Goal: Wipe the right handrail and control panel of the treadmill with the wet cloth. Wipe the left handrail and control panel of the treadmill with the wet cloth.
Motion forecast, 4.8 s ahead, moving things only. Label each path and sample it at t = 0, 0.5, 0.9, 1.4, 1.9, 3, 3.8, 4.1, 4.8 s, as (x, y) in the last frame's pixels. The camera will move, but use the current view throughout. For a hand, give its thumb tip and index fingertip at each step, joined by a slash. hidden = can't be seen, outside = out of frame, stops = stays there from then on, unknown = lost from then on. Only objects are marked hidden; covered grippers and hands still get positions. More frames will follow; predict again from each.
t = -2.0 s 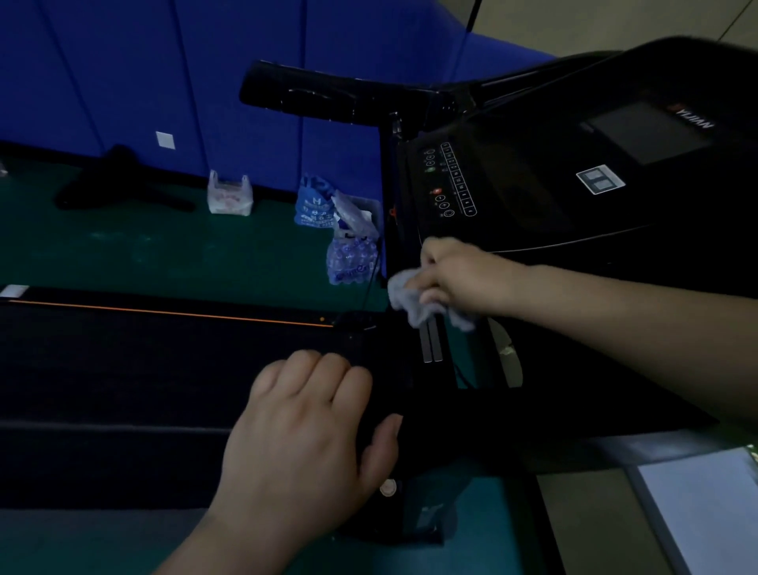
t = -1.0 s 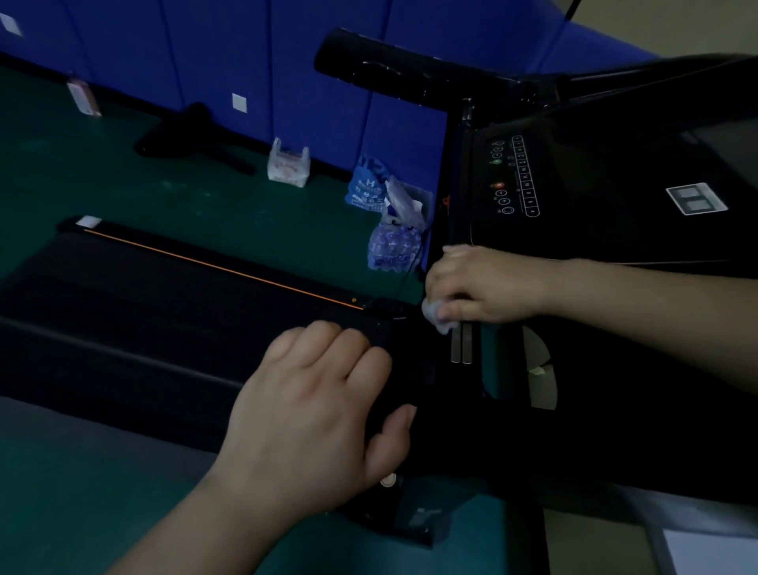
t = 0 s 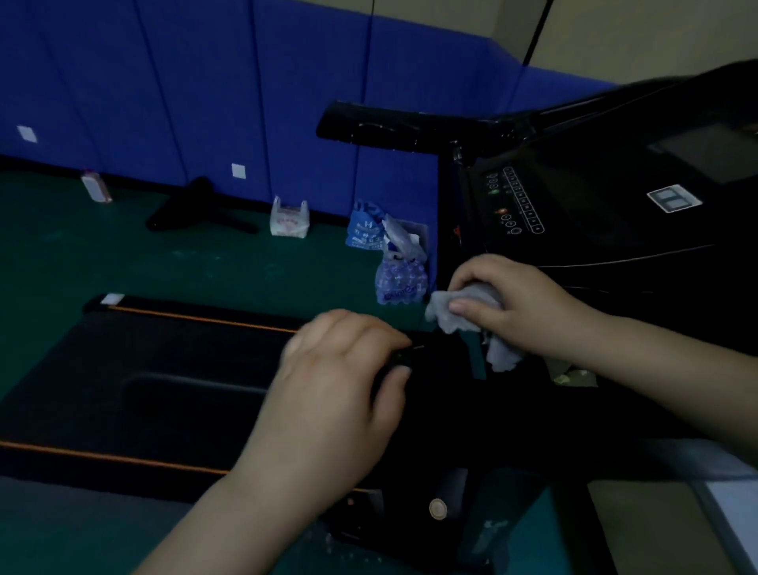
gray wet cloth: (467, 312) (238, 376) (358, 396) (236, 393) (109, 388) (170, 378) (192, 362) (266, 371) (264, 351)
left hand: (402, 370)/(403, 349) (174, 310)/(212, 287) (364, 417)/(331, 361) (227, 380)/(222, 353) (69, 329)/(102, 329) (177, 333)/(190, 356) (219, 346)/(233, 339) (265, 362)/(295, 366) (265, 344)/(301, 339)
right hand: (449, 303)/(447, 293) (210, 396)/(257, 338) (392, 388)/(398, 372) (383, 389)/(393, 371) (385, 380)/(386, 361) (236, 353)/(290, 345) (292, 358)/(330, 363) (292, 366)/(323, 362) (289, 371)/(319, 347)

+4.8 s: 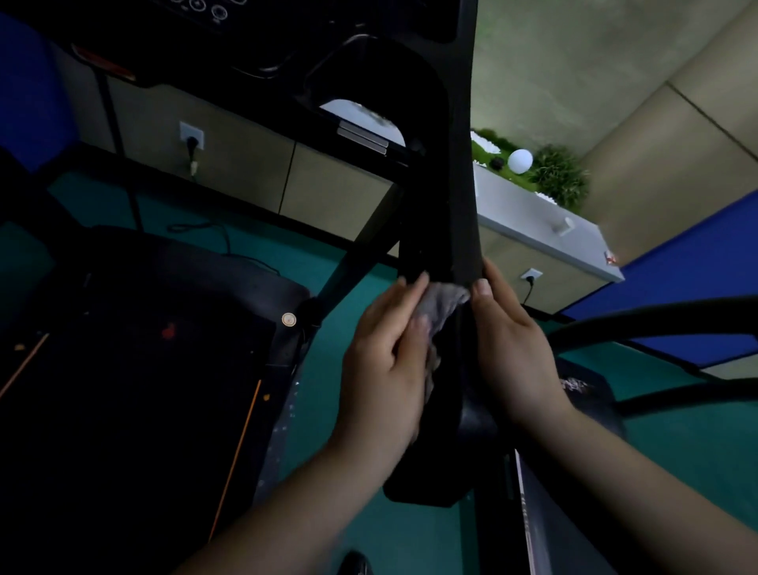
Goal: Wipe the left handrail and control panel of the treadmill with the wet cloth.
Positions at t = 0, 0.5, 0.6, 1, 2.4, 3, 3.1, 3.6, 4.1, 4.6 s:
gray wet cloth: (435, 315) (449, 253) (452, 202) (419, 300) (431, 244) (421, 182) (419, 188) (412, 185) (327, 125) (372, 151)
left hand: (430, 312)/(433, 270) (431, 244)/(437, 214) (434, 192)/(437, 172) (413, 306)/(431, 271) (418, 245)/(423, 217) (413, 188)/(404, 182) (410, 198)/(401, 195) (405, 201)/(406, 199) (305, 146)/(329, 111) (342, 145)/(369, 143)
right hand: (478, 278)/(461, 246) (473, 283)/(461, 249) (475, 282)/(463, 246) (472, 281)/(465, 249) (455, 202)/(463, 208) (447, 213)/(465, 199) (447, 212)/(465, 200) (444, 211)/(464, 203) (439, 159)/(464, 162) (442, 158)/(470, 159)

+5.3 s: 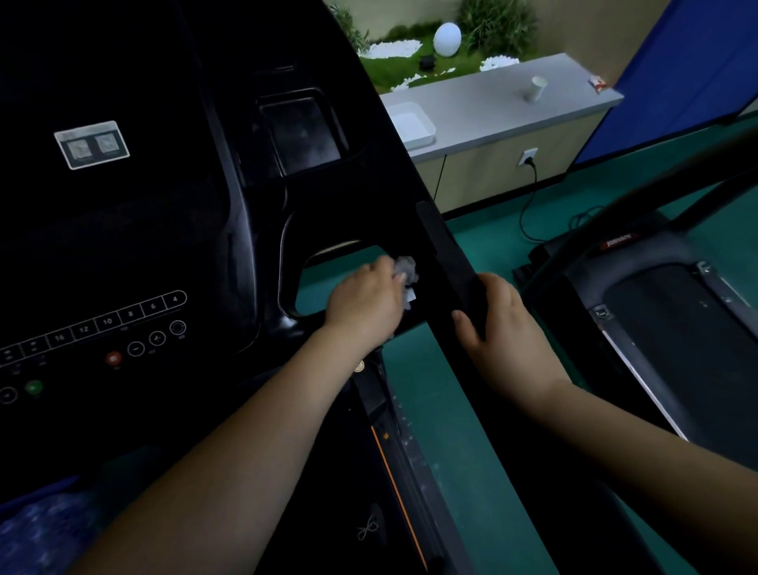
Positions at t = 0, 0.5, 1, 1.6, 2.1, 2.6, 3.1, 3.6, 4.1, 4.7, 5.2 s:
gray wet cloth: (405, 277) (383, 268) (400, 141) (276, 272) (267, 201) (365, 305) (235, 301) (240, 116) (274, 57) (289, 54) (340, 150)
left hand: (395, 270)/(382, 268) (370, 273)/(368, 250) (392, 151)/(402, 141) (278, 299)/(277, 264) (264, 227)/(261, 184) (350, 340)/(360, 294) (242, 314)/(226, 271) (240, 138)/(240, 100) (258, 71)/(257, 36) (264, 11)/outside (336, 147)/(341, 140)
right hand: (454, 311)/(476, 278) (454, 312)/(475, 280) (454, 311)/(475, 278) (454, 313)/(472, 283) (458, 316)/(476, 285) (455, 315)/(474, 287) (452, 317)/(474, 285) (380, 193)/(409, 162) (375, 182)/(408, 149) stops

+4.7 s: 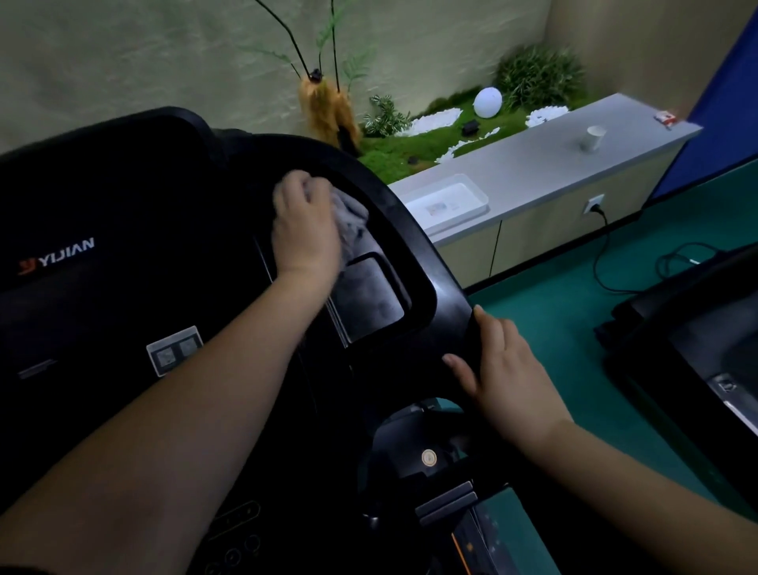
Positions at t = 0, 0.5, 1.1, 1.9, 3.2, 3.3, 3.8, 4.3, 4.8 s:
gray wet cloth: (346, 223) (402, 310) (368, 258) (392, 299) (266, 148) (269, 159) (236, 137) (257, 167) (279, 219)
left hand: (321, 196)/(313, 181) (398, 306)/(403, 299) (370, 284)/(360, 249) (380, 314)/(390, 288) (257, 144)/(247, 122) (251, 178)/(244, 142) (229, 156)/(217, 115) (240, 186)/(255, 163) (263, 225)/(265, 215)

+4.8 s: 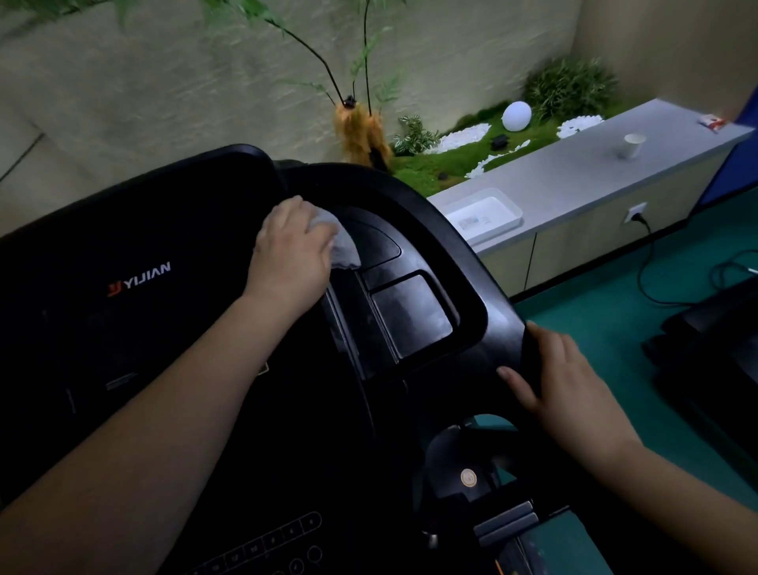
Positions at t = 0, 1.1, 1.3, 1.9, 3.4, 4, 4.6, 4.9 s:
gray wet cloth: (334, 239) (396, 488) (391, 538) outside outside outside outside outside
left hand: (321, 246)/(321, 236) (377, 536)/(406, 486) outside/(400, 538) outside outside outside outside/(19, 572) outside/(10, 574)
right hand: (499, 370)/(527, 327) (516, 391)/(539, 338) (558, 445)/(566, 386) outside outside/(100, 558) outside/(103, 553) outside/(110, 541) (63, 574)/(90, 513)

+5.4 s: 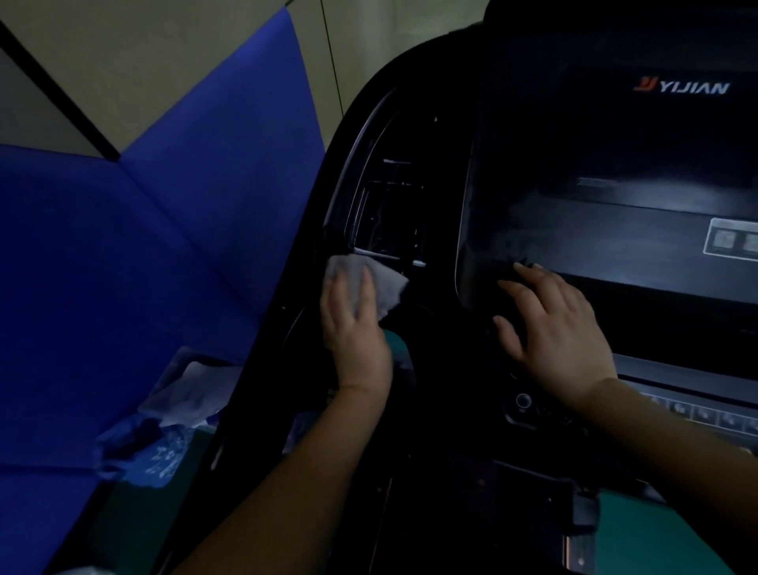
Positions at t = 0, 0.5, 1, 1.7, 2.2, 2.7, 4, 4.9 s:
gray wet cloth: (367, 285) (291, 280) (325, 203) (388, 247) (414, 147) (428, 159) (415, 271) (374, 234)
left hand: (368, 312)/(360, 270) (299, 305)/(274, 266) (342, 215)/(331, 191) (377, 250)/(386, 248) (416, 177)/(420, 137) (424, 186)/(439, 162) (412, 260)/(408, 263) (380, 236)/(366, 254)

